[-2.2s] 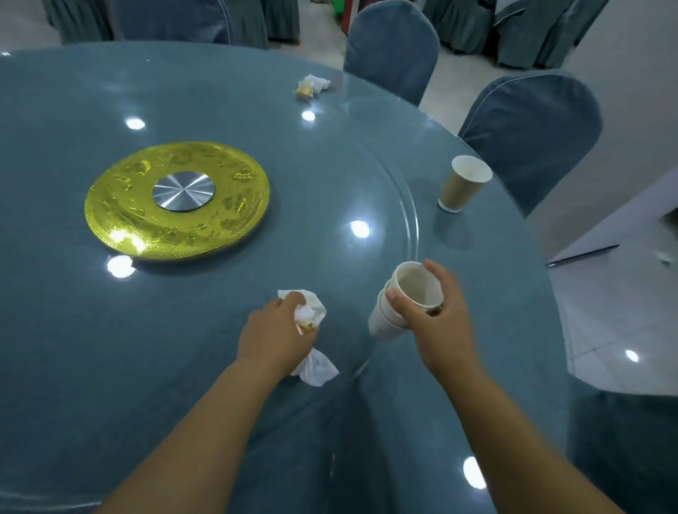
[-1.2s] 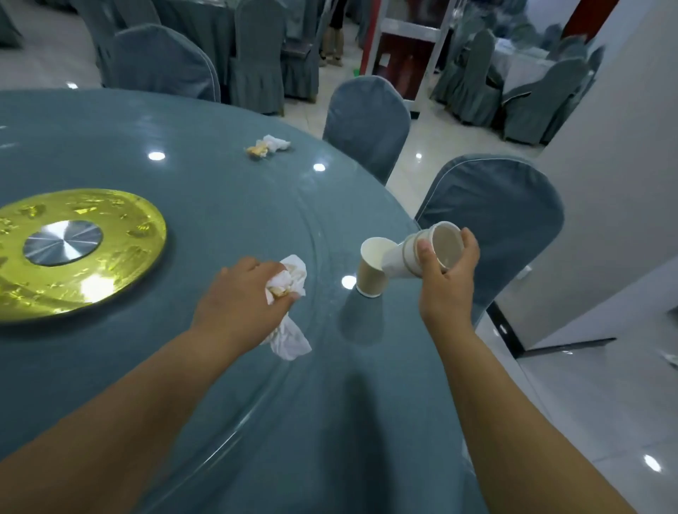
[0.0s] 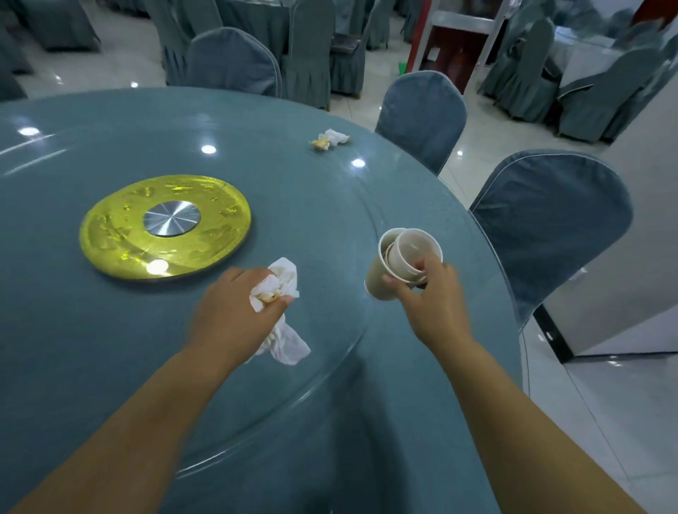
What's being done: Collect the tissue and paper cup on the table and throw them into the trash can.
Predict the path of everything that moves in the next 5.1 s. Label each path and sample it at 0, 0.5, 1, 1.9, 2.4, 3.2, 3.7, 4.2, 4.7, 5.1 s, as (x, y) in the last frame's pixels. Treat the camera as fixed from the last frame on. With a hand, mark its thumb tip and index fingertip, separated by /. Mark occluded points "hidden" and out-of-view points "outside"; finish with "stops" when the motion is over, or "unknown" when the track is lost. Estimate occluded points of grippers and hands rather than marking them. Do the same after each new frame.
crumpled white tissue wad: (279, 307) outside outside outside outside outside outside outside outside outside
stack of white paper cups: (412, 255) outside outside hidden outside hidden hidden outside outside outside
brown paper cup: (388, 271) outside outside hidden hidden hidden hidden outside outside outside
left hand: (289, 291)/(277, 277) outside unknown
right hand: (385, 278)/(407, 264) outside unknown

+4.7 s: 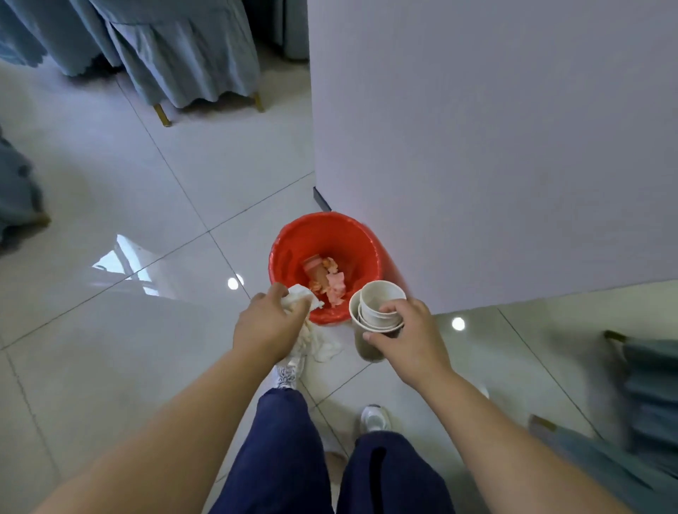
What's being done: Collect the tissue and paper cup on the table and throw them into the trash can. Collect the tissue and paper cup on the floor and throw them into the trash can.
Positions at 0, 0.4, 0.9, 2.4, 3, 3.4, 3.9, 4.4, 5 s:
crumpled white tissue wad: (305, 315) (307, 287) (318, 267) (318, 267) hidden hidden hidden hidden hidden
stack of white paper cups: (380, 303) (356, 260) (334, 251) hidden hidden hidden hidden hidden hidden
brown paper cup: (370, 330) (344, 276) (340, 260) hidden hidden hidden hidden hidden hidden
brown paper cup: (473, 396) (473, 396) (473, 396) (473, 396) (473, 396) (473, 396) (470, 457) outside (396, 505)
brown paper cup: (332, 472) (332, 472) (332, 472) (332, 472) (332, 472) (332, 472) (332, 472) (332, 472) (341, 502)
left hand: (307, 294)/(290, 292) (297, 258)/(290, 250) (320, 263)/(310, 254) (475, 435)/(473, 438) (478, 419)/(483, 409) (458, 404)/(471, 393) (457, 462)/(466, 448) (400, 512)/outside (385, 499)/outside
right hand: (364, 334)/(377, 307) (341, 279)/(355, 265) (338, 274)/(350, 251) outside (489, 492)/(491, 494) (454, 465)/(455, 466) (433, 499)/(434, 501) outside (351, 497)/outside

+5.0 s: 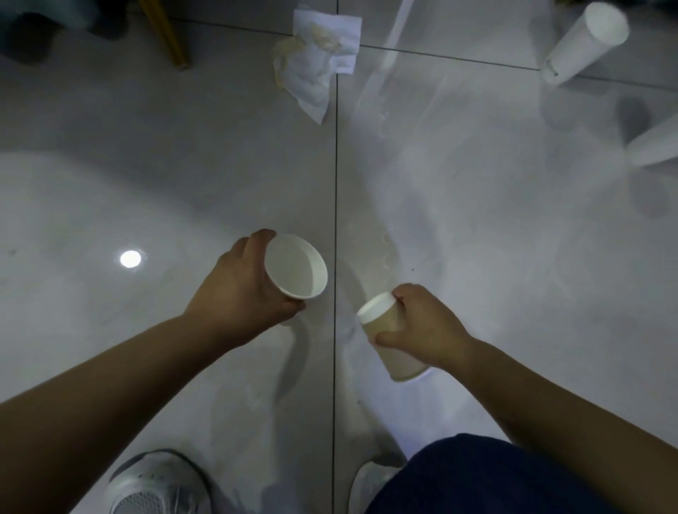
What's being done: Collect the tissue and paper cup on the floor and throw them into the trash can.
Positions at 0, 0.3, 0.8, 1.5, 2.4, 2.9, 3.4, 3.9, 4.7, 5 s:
brown paper cup: (291, 268) (283, 269) (277, 267) (284, 147) outside outside (256, 19) outside (618, 30) (622, 50)
brown paper cup: (393, 337) (368, 284) (361, 263) (316, 174) (244, 29) (260, 56) (268, 72) outside (550, 83) (555, 100)
stained white napkin: (316, 59) (316, 59) (316, 59) (316, 59) (316, 59) (316, 59) (324, 65) outside hidden hidden
white paper cup: (655, 143) (655, 143) (655, 143) (655, 143) (655, 143) (655, 143) (655, 143) (655, 143) (655, 143) (671, 149)
left hand: (305, 304)/(278, 235) (299, 304)/(268, 234) (291, 305)/(271, 230) (318, 205)/(295, 114) (246, 2)/outside (269, 47)/outside (277, 63)/(244, 5) outside (596, 72)/(606, 13) (604, 91)/(607, 38)
right hand: (371, 337)/(388, 294) (347, 300)/(385, 238) (361, 286)/(384, 232) (353, 114)/(347, 111) (349, 8)/(363, 9) (306, 76)/(317, 15) (326, 68)/(320, 64) outside outside outside

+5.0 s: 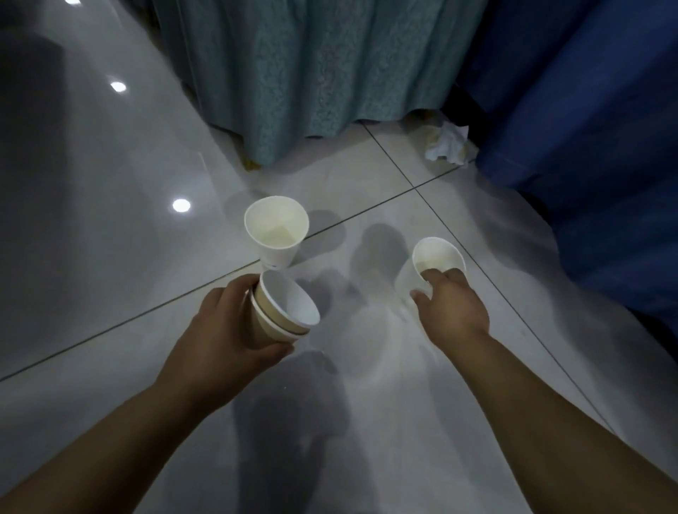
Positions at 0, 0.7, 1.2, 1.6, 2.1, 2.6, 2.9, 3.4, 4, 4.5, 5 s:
brown paper cup: (273, 316) (188, 320) (182, 322) (220, 319) (343, 236) (359, 100) (366, 99) (346, 143) (348, 159) (328, 140) (184, 186)
brown paper cup: (285, 303) (200, 303) (195, 305) (232, 302) (353, 223) (374, 91) (376, 92) (353, 138) (354, 156) (334, 136) (189, 177)
stained white napkin: hidden hidden (300, 269) (309, 327) (484, 229) (477, 186) (474, 162) (475, 142) (482, 153) (388, 158) (264, 167)
white paper cup: (432, 267) (286, 204) (285, 203) (265, 247) (367, 194) (386, 83) (397, 99) (370, 138) (362, 155) (341, 135) (204, 161)
white paper cup: (276, 230) (276, 230) (262, 236) (251, 272) (350, 214) (363, 104) (377, 113) (356, 150) (351, 167) (329, 149) (196, 183)
crumpled white tissue: (448, 143) (448, 143) (448, 143) (448, 143) (448, 143) (448, 143) (448, 143) (448, 143) (458, 143) (385, 151) (256, 156)
left hand: (295, 345)/(266, 274) (217, 345)/(172, 276) (212, 345)/(168, 272) (253, 341)/(214, 262) (375, 261)/(349, 169) (383, 138)/(382, 40) (385, 127)/(377, 44) (363, 157)/(353, 106) (369, 182)/(345, 134) (348, 171)/(337, 100) (219, 205)/(177, 138)
right hand: (417, 289)/(425, 270) (284, 219)/(283, 209) (278, 228)/(281, 210) (268, 279)/(262, 272) (451, 182)/(456, 174) (480, 175)/(459, 146) (484, 147)/(465, 126) (440, 153)/(424, 140) (441, 170)/(438, 148) (413, 182)/(392, 166) (277, 161)/(255, 162)

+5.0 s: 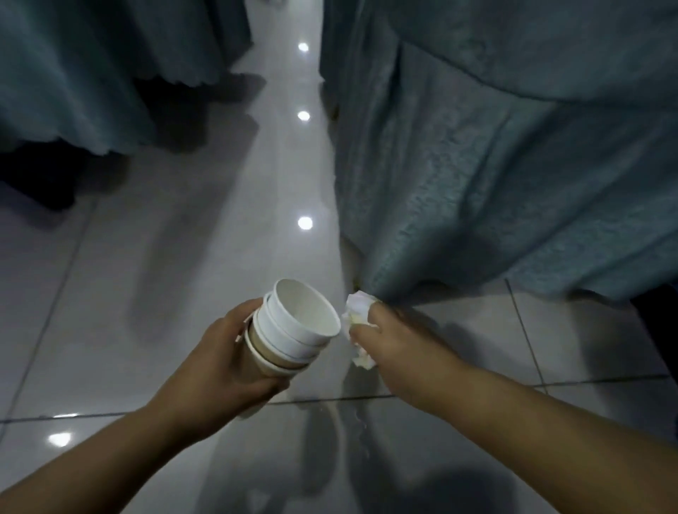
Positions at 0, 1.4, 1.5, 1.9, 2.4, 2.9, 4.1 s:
stained white napkin: (360, 337) outside outside hidden hidden hidden hidden
crumpled white tissue: (360, 311) outside outside hidden hidden hidden hidden
right hand: (377, 339)/(354, 323) outside outside unknown

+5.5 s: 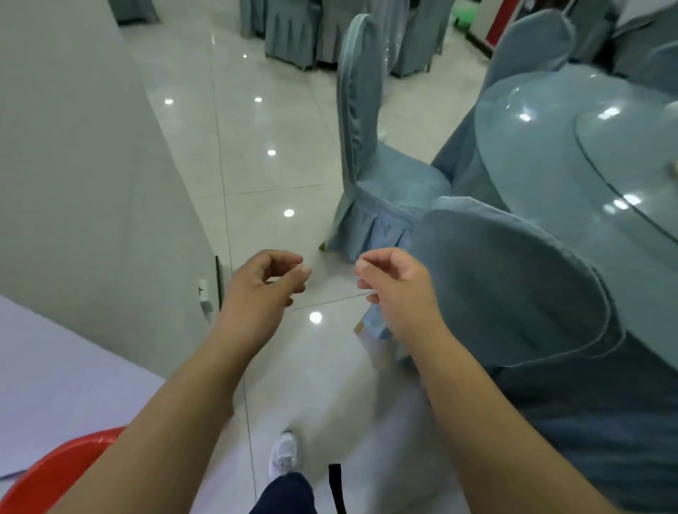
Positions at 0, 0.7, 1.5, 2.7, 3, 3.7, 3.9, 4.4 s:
left hand: (306, 266)/(303, 262) (367, 33)/(369, 35) outside outside (386, 18)/(386, 19) (396, 104)/(395, 105) (393, 129)/(392, 130) (386, 148)/(386, 148)
right hand: (357, 264)/(358, 260) (429, 53)/(427, 52) outside outside (395, 27)/(397, 34) (392, 130)/(392, 135) (385, 157)/(387, 164) (381, 180)/(384, 182)

